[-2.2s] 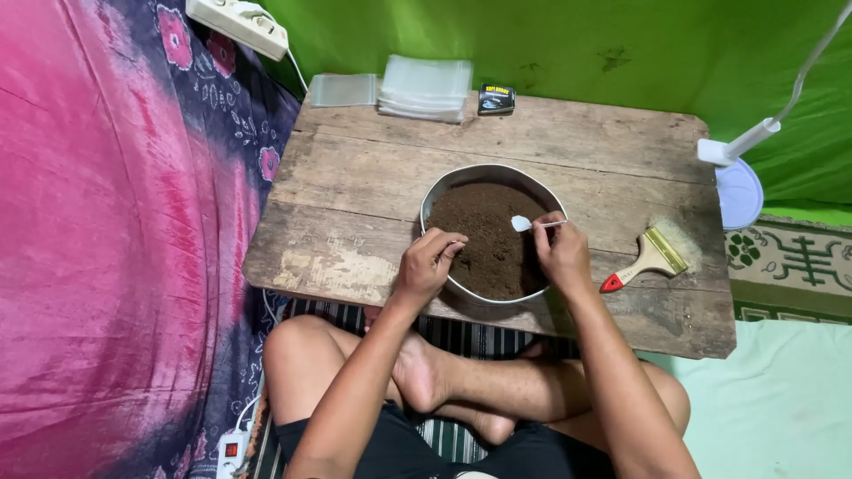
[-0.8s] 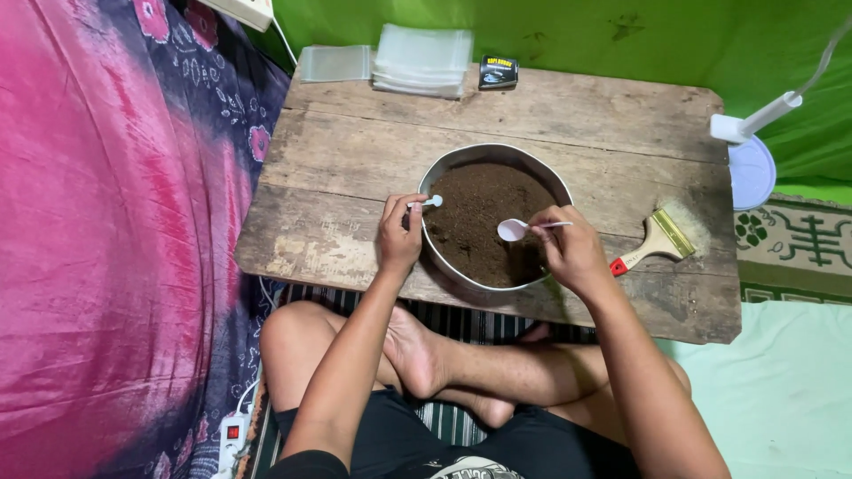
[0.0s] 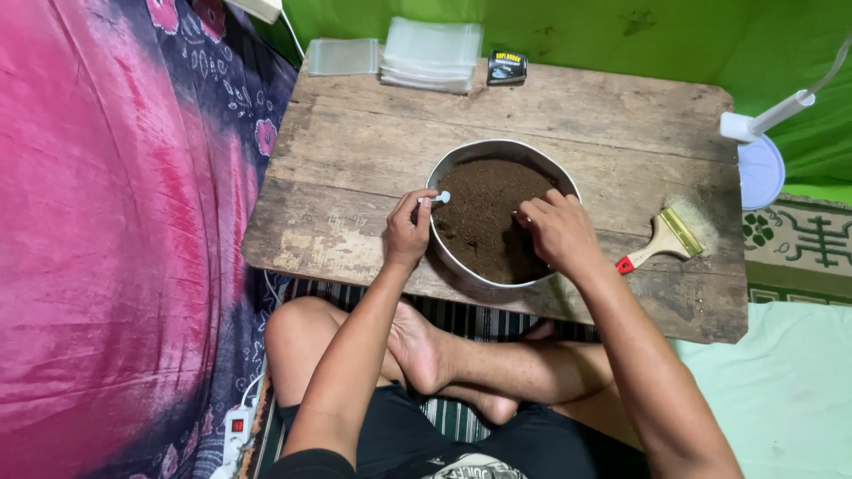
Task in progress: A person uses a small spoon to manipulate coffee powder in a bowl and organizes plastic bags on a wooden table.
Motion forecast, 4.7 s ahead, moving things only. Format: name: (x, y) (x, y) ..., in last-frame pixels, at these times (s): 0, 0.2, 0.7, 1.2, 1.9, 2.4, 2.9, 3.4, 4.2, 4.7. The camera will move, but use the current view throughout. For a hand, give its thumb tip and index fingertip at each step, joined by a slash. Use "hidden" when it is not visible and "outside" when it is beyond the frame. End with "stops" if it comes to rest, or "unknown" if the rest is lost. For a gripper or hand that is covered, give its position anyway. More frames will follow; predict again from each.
white plastic spoon: (520, 216) (514, 208) (487, 221) (513, 223) (480, 219) (482, 213) (509, 218) (559, 219) (541, 256) (536, 256)
right hand: (524, 217)/(529, 222) (512, 208)/(517, 214) (491, 216)/(495, 219) (513, 224)/(516, 226) (480, 212)/(485, 216) (485, 209)/(488, 215) (513, 220)/(518, 226) (563, 222)/(570, 221) (534, 262)/(548, 264) (531, 260)/(541, 261)

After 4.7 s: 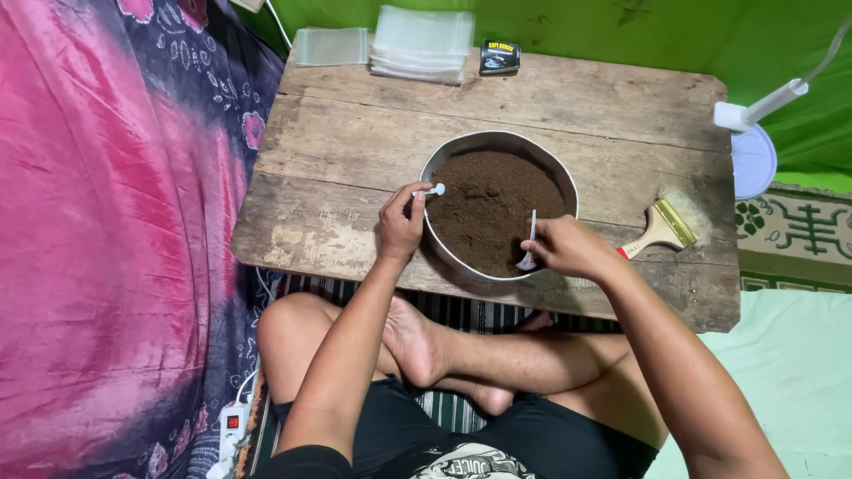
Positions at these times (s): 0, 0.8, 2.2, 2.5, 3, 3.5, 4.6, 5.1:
white plastic spoon: (531, 243) (533, 183) (539, 199) (538, 200) (535, 201) (514, 190) (543, 190) (557, 174)
small pale blue measuring scoop: (431, 190) (446, 185) (503, 197) (503, 203) (495, 207) (450, 194) stops
left hand: (419, 194)/(432, 188) (430, 188)/(446, 181) (488, 217)/(505, 209) (494, 218)/(507, 215) (487, 222)/(502, 215) (444, 201)/(452, 193) (438, 210)/(451, 203) (432, 209)/(445, 201)
right hand: (526, 248)/(536, 249) (537, 186)/(533, 179) (553, 197)/(546, 194) (551, 197)/(545, 195) (550, 198)/(543, 195) (511, 192)/(510, 192) (543, 194)/(540, 191) (562, 178)/(560, 172)

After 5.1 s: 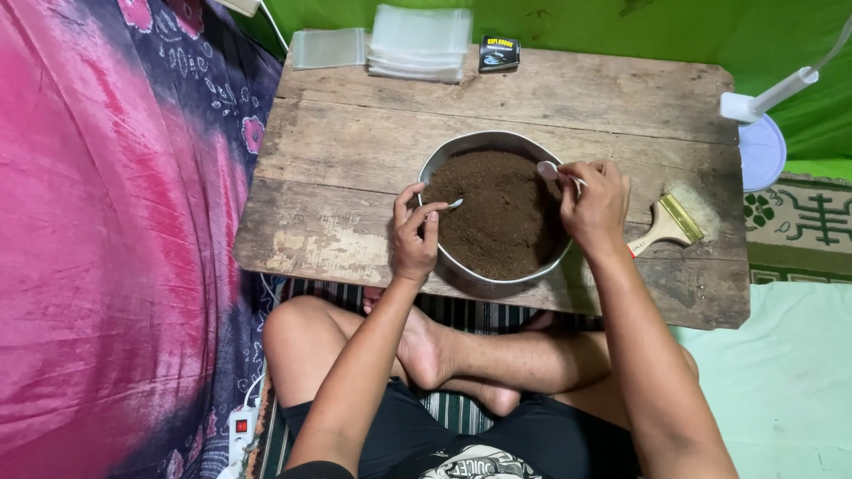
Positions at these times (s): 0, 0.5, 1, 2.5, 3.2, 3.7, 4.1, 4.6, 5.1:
white plastic spoon: (560, 176) (573, 202) (564, 201) (555, 207) (564, 209) (552, 206) (523, 220) (481, 191) (541, 174)
small pale blue measuring scoop: (453, 205) (454, 203) (493, 195) (513, 210) (460, 202) (460, 212) (448, 202) (443, 187) (464, 211)
left hand: (434, 213)/(447, 205) (434, 212)/(449, 201) (486, 219)/(497, 204) (493, 228)/(513, 223) (451, 211)/(460, 203) (449, 219)/(459, 213) (439, 208)/(446, 201) (436, 192)/(444, 185) (455, 220)/(462, 215)
right hand: (565, 180)/(563, 173) (582, 206)/(582, 203) (578, 202)/(573, 198) (569, 206)/(562, 200) (565, 207)/(560, 205) (555, 210)/(553, 204) (527, 227)/(524, 220) (480, 192)/(483, 197) (544, 178)/(539, 172)

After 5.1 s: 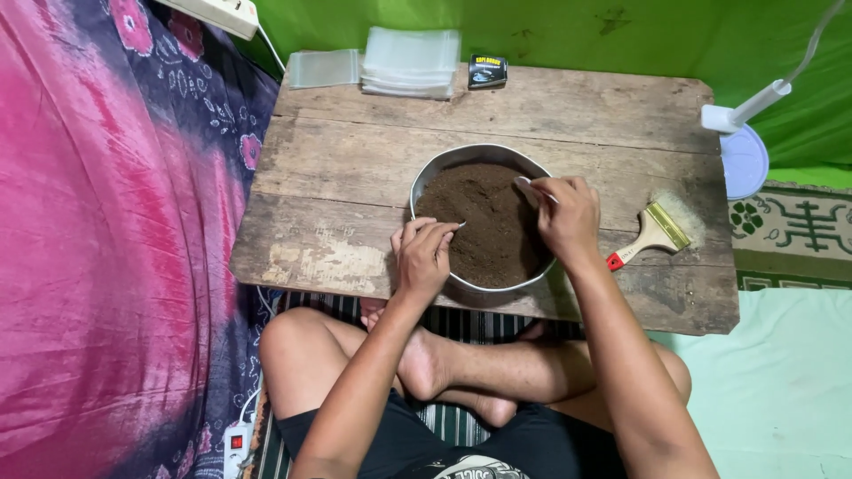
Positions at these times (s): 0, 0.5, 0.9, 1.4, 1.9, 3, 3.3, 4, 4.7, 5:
white plastic spoon: (535, 189) (509, 238) (482, 254) (485, 216) (491, 238) (496, 195) (517, 229) (529, 184) (553, 200) (560, 196)
small pale blue measuring scoop: (459, 225) (443, 214) (431, 210) stops
left hand: (451, 233)/(458, 229) (430, 225)/(440, 216) (415, 216)/(427, 208) stops
right hand: (538, 193)/(532, 187) (514, 243)/(505, 240) (493, 259)/(485, 257) (494, 220)/(485, 218) (501, 240)/(492, 242) (499, 203)/(493, 198) (522, 236)/(511, 231) (534, 189)/(524, 183) (559, 204)/(555, 199) (564, 200)/(558, 193)

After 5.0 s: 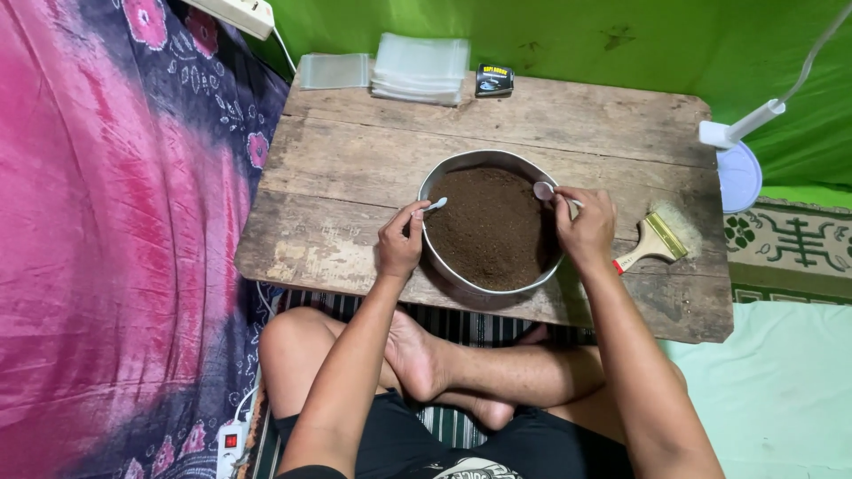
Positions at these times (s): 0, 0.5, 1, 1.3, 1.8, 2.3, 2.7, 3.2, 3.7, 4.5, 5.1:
white plastic spoon: (556, 196) (514, 225) (521, 270) (504, 252) (541, 212) (539, 255) (520, 265) (514, 216) (544, 252) (542, 207) (500, 201)
small pale blue measuring scoop: (434, 205) (434, 206) (436, 206) (436, 206) (437, 206) (448, 238) (459, 255) (479, 213) (446, 224) (449, 197) hidden
left hand: (416, 212)/(429, 204) (417, 212)/(430, 205) (419, 213)/(431, 206) (418, 213)/(431, 206) (418, 214)/(431, 208) (452, 227)/(447, 234) (454, 257)/(453, 258) (474, 214)/(474, 216) (438, 231)/(440, 231) (439, 197)/(447, 202) (450, 191)/(450, 189)
right hand: (560, 200)/(555, 193) (518, 231)/(508, 225) (529, 273)/(516, 270) (511, 251)/(504, 249) (543, 215)/(540, 211) (539, 256)/(540, 259) (521, 268)/(519, 273) (514, 217)/(514, 218) (545, 255)/(547, 254) (543, 213)/(541, 208) (499, 207)/(496, 204)

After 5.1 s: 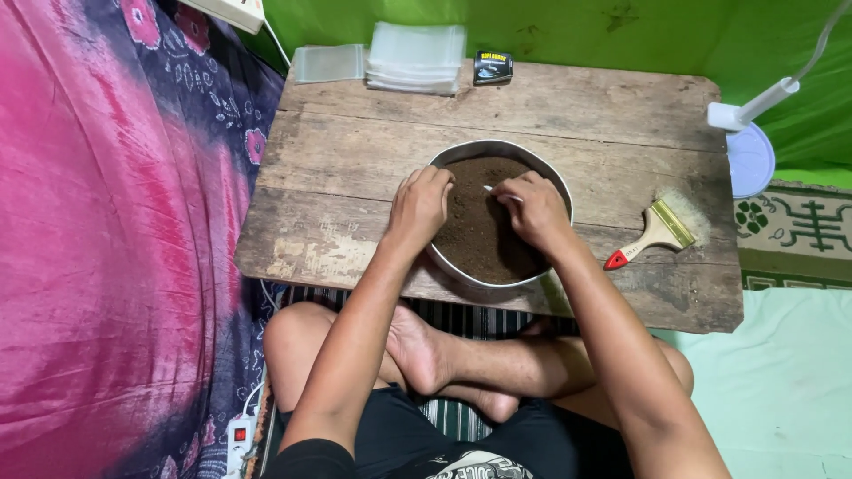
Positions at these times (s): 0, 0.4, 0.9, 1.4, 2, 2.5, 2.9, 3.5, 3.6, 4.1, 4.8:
white plastic spoon: (501, 193) (560, 213) (527, 221) (511, 179) (481, 186) (481, 190) (494, 184) (520, 191) (523, 192) (524, 195) (524, 201)
small pale blue measuring scoop: hidden hidden hidden hidden hidden hidden hidden (457, 197) (455, 193) (468, 193) (471, 187)
left hand: (449, 184)/(449, 182) (450, 199)/(451, 201) (474, 177)/(478, 176) (435, 199)/(435, 201) (445, 200)/(446, 199) (447, 202)/(448, 201) (449, 190)/(454, 186) (441, 200)/(453, 191) (440, 196)/(450, 187) (454, 193)/(466, 188) (460, 187)/(466, 182)
right hand: (500, 199)/(497, 196) (563, 218)/(558, 212) (531, 225)/(522, 218) (518, 183)/(513, 178) (484, 187)/(483, 185) (482, 192)/(481, 189) (502, 182)/(496, 178) (532, 190)/(523, 181) (533, 191)/(525, 184) (536, 193)/(528, 187) (536, 201)/(528, 195)

